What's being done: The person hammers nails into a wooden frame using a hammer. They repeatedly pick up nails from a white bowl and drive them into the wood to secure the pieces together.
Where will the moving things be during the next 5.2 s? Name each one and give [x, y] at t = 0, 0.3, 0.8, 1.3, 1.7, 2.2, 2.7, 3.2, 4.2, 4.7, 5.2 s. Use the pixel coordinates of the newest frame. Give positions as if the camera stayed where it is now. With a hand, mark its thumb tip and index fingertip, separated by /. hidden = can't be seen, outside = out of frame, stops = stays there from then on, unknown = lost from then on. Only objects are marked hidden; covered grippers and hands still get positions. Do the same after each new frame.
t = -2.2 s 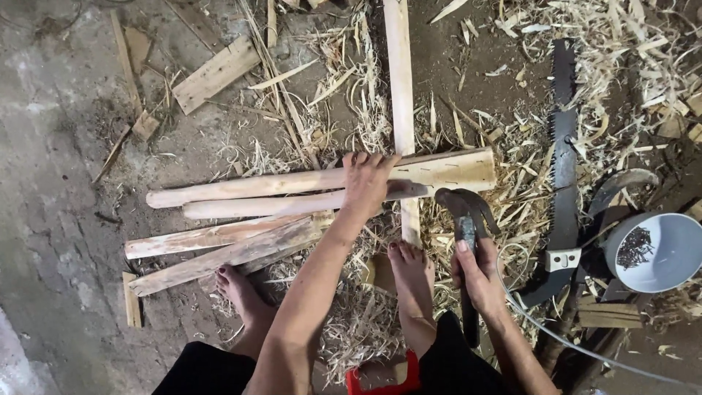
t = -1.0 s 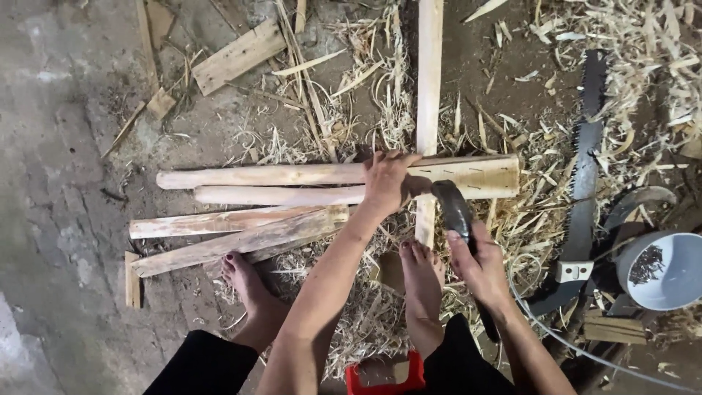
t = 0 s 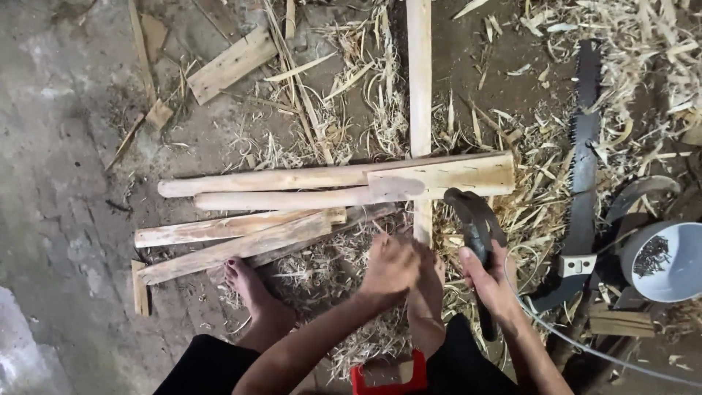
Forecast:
claw hammer with black handle: [479, 244] [468, 251] [468, 243] [449, 234] [475, 249] [460, 244] [449, 242] [468, 263] [471, 229] stops
left hand: [416, 270]/[415, 258] [406, 211]/[391, 157] [415, 203]/[397, 158] [413, 202]/[397, 162] [412, 202]/[398, 167] [422, 205]/[419, 205] [414, 213]/[417, 208] [433, 273]/[429, 269] [459, 286]/[458, 280] [438, 297]/[441, 288] [450, 200]/[449, 171]
right hand: [461, 249]/[463, 270] [448, 247]/[455, 257] [441, 234]/[450, 238] [427, 244]/[439, 239] [459, 237]/[459, 244] [442, 234]/[443, 261] [434, 245]/[442, 246] [465, 266]/[474, 268] [559, 234]/[568, 227] [642, 240]/[652, 233] [489, 230]/[507, 218]

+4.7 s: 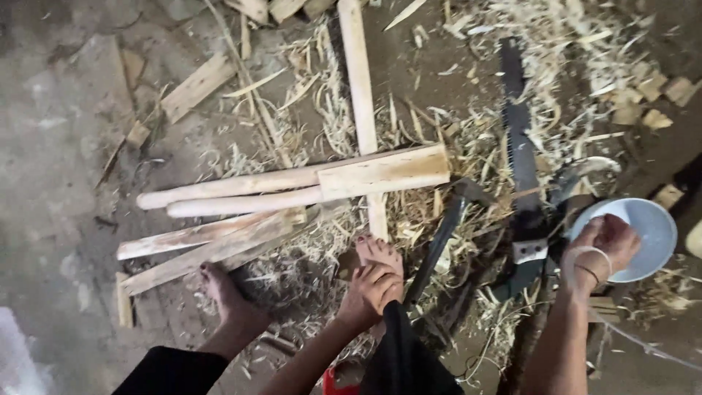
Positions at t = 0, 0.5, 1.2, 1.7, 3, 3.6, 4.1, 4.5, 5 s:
claw hammer with black handle: [445, 230] [445, 230] [472, 252] [451, 249] [469, 98] [490, 116] [489, 147] [487, 157] [485, 184]
wooden frame of poles and nailed board: [313, 185] [313, 185] [331, 181] stops
left hand: [396, 290]/[399, 283] [401, 196]/[396, 169] [377, 195]/[375, 155] [378, 196]/[373, 150] [380, 198]/[372, 153] [383, 198]/[373, 153] [376, 182]/[378, 148] [387, 192]/[376, 148] [387, 196]/[375, 154]
right hand: [596, 224]/[604, 217] [446, 225]/[465, 213] [483, 227]/[470, 212] [452, 217]/[456, 197] [441, 97]/[444, 125] [440, 119]/[449, 132] [450, 133]/[459, 143] [449, 141]/[460, 150] [449, 161]/[460, 175]

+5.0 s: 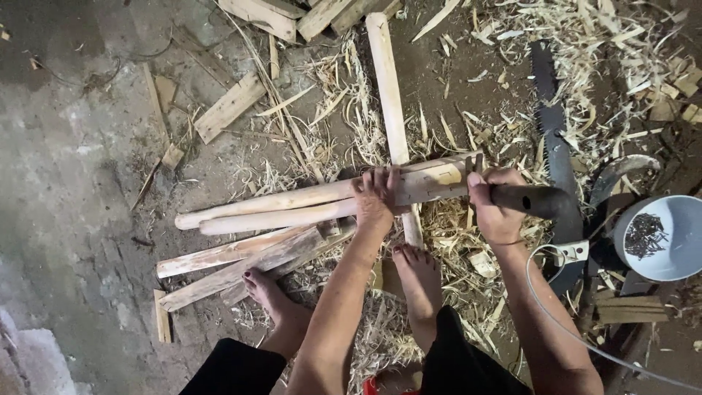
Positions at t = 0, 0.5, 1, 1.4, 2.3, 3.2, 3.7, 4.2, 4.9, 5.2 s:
claw hammer with black handle: [510, 197] [516, 212] [499, 248] [471, 299] [490, 302] [477, 296] [411, 346] [411, 346] [411, 346] [431, 317]
small bent nail: hidden hidden hidden hidden [430, 240] [440, 254] [430, 269] [454, 280] [503, 297] [642, 273]
left hand: [406, 210]/[394, 169] [407, 210]/[396, 171] [408, 208]/[398, 170] [410, 217]/[399, 166] [414, 251]/[440, 247] [443, 236]/[444, 241] [425, 265]/[423, 255] [453, 287]/[457, 278] [491, 303]/[502, 277] [427, 320]/[418, 314]
right hand: [475, 176]/[487, 190] [479, 181]/[488, 195] [475, 218]/[478, 230] [442, 277]/[450, 282] [453, 285]/[464, 288] [454, 275]/[457, 280] [417, 306]/[430, 275] [446, 291]/[440, 288] [511, 305]/[501, 303] [639, 276]/[634, 275]

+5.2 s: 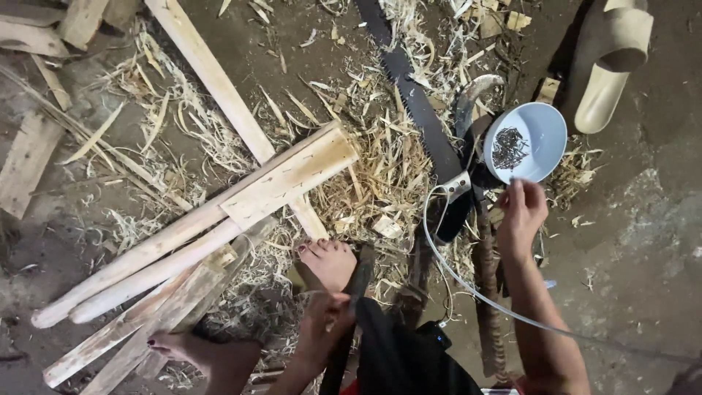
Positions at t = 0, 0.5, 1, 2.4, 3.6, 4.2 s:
claw hammer with black handle: [351, 313] [356, 298] [359, 275] [329, 223] [368, 224] [344, 226]
brown piece of sandpaper: [303, 276] [303, 276] [303, 276] hidden [312, 286] [284, 274]
left hand: [354, 310]/[345, 305] [348, 307]/[347, 282] [367, 315]/[362, 269] [310, 277]/[310, 277] [307, 291]/[305, 272] [283, 278]/[281, 262]
right hand: [512, 186]/[509, 184] [436, 245]/[435, 243] [385, 241]/[379, 248] [320, 230]/[334, 234] [353, 223]/[358, 220] [343, 233]/[352, 210]

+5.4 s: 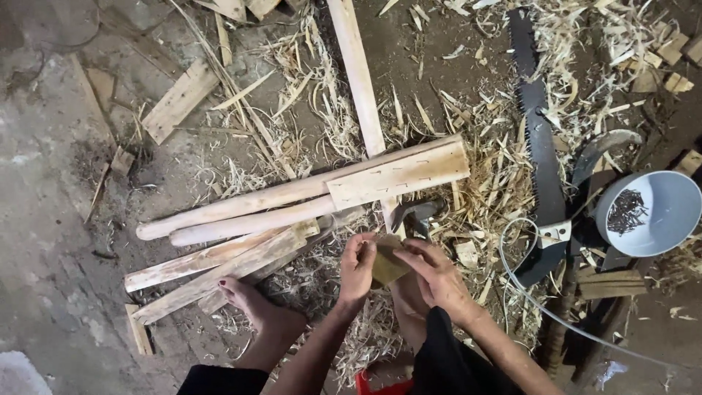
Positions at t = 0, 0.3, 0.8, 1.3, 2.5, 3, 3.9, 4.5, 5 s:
claw hammer with black handle: [418, 228] [418, 228] [423, 246] [421, 248] [443, 248] stops
brown piece of sandpaper: [387, 260] [378, 256] [362, 271] [361, 255] stops
left hand: [374, 245]/[374, 236] [379, 251]/[372, 235] [355, 266]/[357, 249] [364, 260]/[361, 239] [411, 277]/[412, 266] stops
right hand: [419, 267]/[399, 254] [411, 267]/[395, 255] [420, 247]/[428, 231] [414, 246]/[416, 230] [646, 216]/[645, 211] [652, 223]/[645, 220] [643, 223]/[651, 214] [630, 209]/[637, 213] [645, 218]/[654, 213]

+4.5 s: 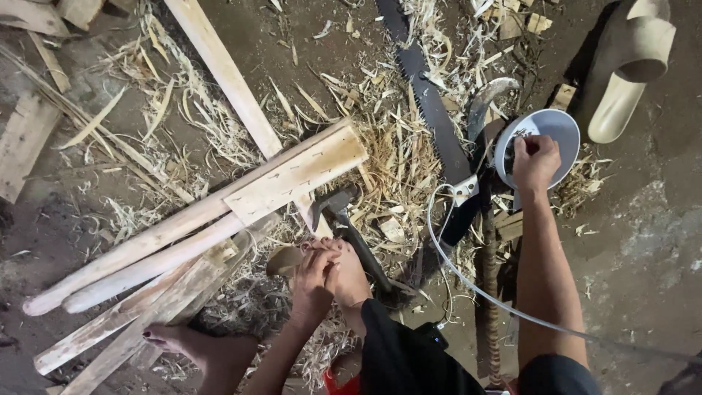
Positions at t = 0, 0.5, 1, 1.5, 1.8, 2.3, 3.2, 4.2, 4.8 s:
claw hammer with black handle: [353, 236] [353, 236] [353, 236] [353, 236] [353, 236] [353, 236] [337, 219] [319, 223] [280, 216]
small dark nail: hidden hidden [525, 136] [533, 136] [468, 218] [314, 252] [234, 182] [225, 172] [308, 217]
left hand: [337, 269]/[337, 256] [335, 268]/[335, 255] [334, 267]/[335, 254] [335, 266]/[337, 253] [350, 266]/[353, 256] [309, 263]/[313, 249] [246, 183]/[242, 180] [235, 175]/[231, 176] [306, 220]/[305, 219]
right hand: [520, 141]/[526, 143] [534, 146]/[540, 139] [527, 136]/[533, 131] [533, 137]/[533, 137] [474, 217]/[464, 227] [323, 252]/[322, 249] [343, 232]/[358, 221] [334, 232]/[347, 221] [319, 212]/[312, 222]

